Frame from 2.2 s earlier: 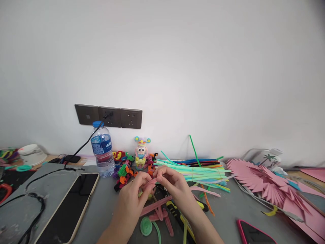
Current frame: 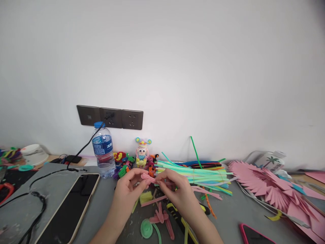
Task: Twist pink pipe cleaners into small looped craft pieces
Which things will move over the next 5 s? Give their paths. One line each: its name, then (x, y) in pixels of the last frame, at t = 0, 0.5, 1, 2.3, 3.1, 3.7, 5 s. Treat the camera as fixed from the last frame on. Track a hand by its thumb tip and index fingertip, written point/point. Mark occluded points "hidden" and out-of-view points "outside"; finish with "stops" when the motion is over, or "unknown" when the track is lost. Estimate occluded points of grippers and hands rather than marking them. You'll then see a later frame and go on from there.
folded pink pipe cleaner: (149, 178) (150, 180) (149, 179) (151, 195) (151, 196) (156, 213) (156, 213)
long pink pipe cleaner: hidden hidden hidden (195, 195) (197, 196) (159, 173) (171, 167)
left hand: (149, 178)/(148, 175) (149, 176)/(149, 177) (144, 172)/(144, 175) (152, 180)/(150, 192) (152, 181)/(151, 193) (158, 188)/(157, 188) (157, 187)/(154, 193)
right hand: (160, 180)/(157, 184) (159, 183)/(155, 186) (156, 181)/(158, 183) (155, 198)/(156, 205) (155, 200)/(155, 207) (161, 178)/(161, 183) (162, 172)/(163, 179)

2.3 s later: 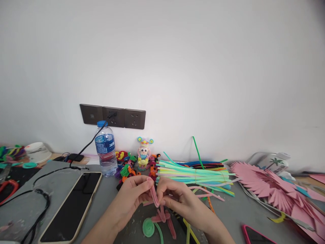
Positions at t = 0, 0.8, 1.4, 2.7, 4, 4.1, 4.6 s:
folded pink pipe cleaner: (154, 195) (154, 196) (159, 213) stops
long pink pipe cleaner: (198, 196) (200, 197) (161, 172) (173, 167) (175, 170) stops
left hand: (155, 179)/(153, 192) (155, 181)/(153, 192) (161, 187)/(159, 187) (159, 187)/(156, 193) (155, 187)/(156, 187) (155, 187)/(156, 187) (153, 184)/(156, 187)
right hand: (157, 198)/(159, 205) (158, 199)/(158, 206) (164, 178)/(163, 182) (165, 172)/(165, 178) stops

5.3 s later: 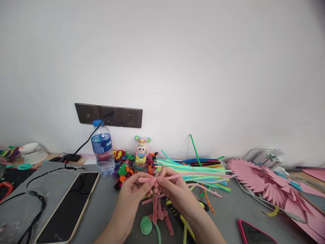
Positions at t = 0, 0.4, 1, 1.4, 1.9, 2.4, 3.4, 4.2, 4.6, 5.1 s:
long pink pipe cleaner: (172, 177) (168, 182) (170, 182) (167, 169) (158, 176) (156, 175) (162, 171) (156, 192) (161, 190) (163, 180)
left hand: (154, 179)/(152, 181) (150, 177)/(149, 175) (143, 172)/(143, 172) (152, 176)/(144, 176) (163, 199)/(145, 195) (160, 192)/(157, 194) (150, 182)/(153, 188) (150, 175)/(152, 176) (150, 177)/(151, 174) (150, 177)/(149, 173)
right hand: (158, 177)/(162, 183) (153, 178)/(157, 186) (156, 179)/(158, 178) (162, 172)/(162, 177) (156, 186)/(157, 188) (153, 179)/(156, 180) (161, 169)/(163, 172) (153, 183)/(151, 191) (151, 183)/(150, 187) (154, 180)/(155, 187)

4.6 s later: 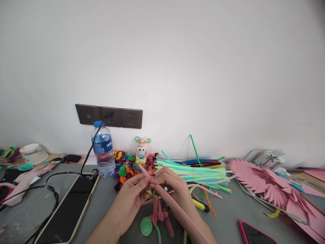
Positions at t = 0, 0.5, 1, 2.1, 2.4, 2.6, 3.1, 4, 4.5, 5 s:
long pink pipe cleaner: (161, 191) (163, 181) (163, 180) (160, 183) (157, 180) (158, 178) (158, 179) (158, 186) (156, 186) (155, 183)
left hand: (150, 178)/(151, 174) (150, 178)/(150, 174) (151, 179)/(150, 174) (163, 197)/(165, 209) (164, 193)/(163, 204) (162, 191)/(163, 204) (161, 189)/(163, 200) (152, 178)/(156, 182) (150, 177)/(151, 172) (151, 180)/(150, 182)
right hand: (152, 184)/(150, 187) (155, 181)/(155, 188) (159, 180)/(157, 186) (159, 179)/(161, 180) (156, 177)/(160, 180) (158, 175)/(160, 179) (157, 177)/(159, 177) (158, 182)/(155, 187) (155, 184)/(152, 188) (157, 183)/(157, 187)

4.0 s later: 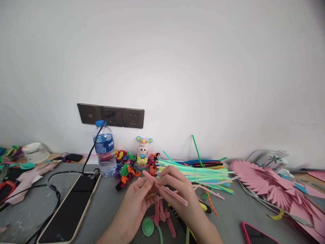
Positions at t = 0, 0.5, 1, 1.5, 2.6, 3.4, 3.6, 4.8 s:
left hand: (154, 178)/(157, 182) (151, 177)/(153, 172) (153, 180)/(152, 182) (158, 183)/(157, 181) (162, 185)/(164, 199) (157, 185)/(161, 180) (150, 176)/(151, 176) (153, 179)/(151, 179)
right hand: (160, 183)/(157, 187) (157, 184)/(154, 188) (159, 183)/(159, 187) (159, 184)/(160, 189) (160, 175)/(158, 180) (161, 180)/(160, 185) (164, 176)/(160, 181) (159, 182)/(161, 184)

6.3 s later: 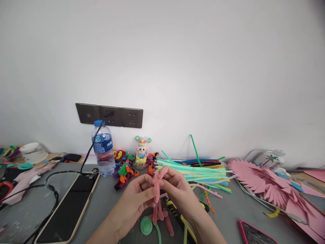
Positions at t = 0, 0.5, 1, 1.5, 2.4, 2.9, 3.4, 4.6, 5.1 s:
long pink pipe cleaner: (157, 184) (156, 181) (151, 177) (152, 178) (158, 187) (159, 193) (157, 185) (155, 181) (150, 175)
left hand: (160, 188)/(155, 188) (161, 186)/(158, 188) (152, 177)/(151, 177) (150, 175)/(149, 177) (164, 195)/(158, 190) (168, 211)/(167, 194) (166, 194)/(165, 200) (159, 182)/(160, 191) (153, 179)/(156, 181)
right hand: (158, 179)/(159, 181) (158, 174)/(157, 170) (160, 173)/(159, 175) (156, 176)/(155, 182) (159, 177)/(160, 182) (157, 187)/(158, 186) (156, 177)/(156, 173) (156, 175)/(159, 177) (155, 178)/(148, 173)

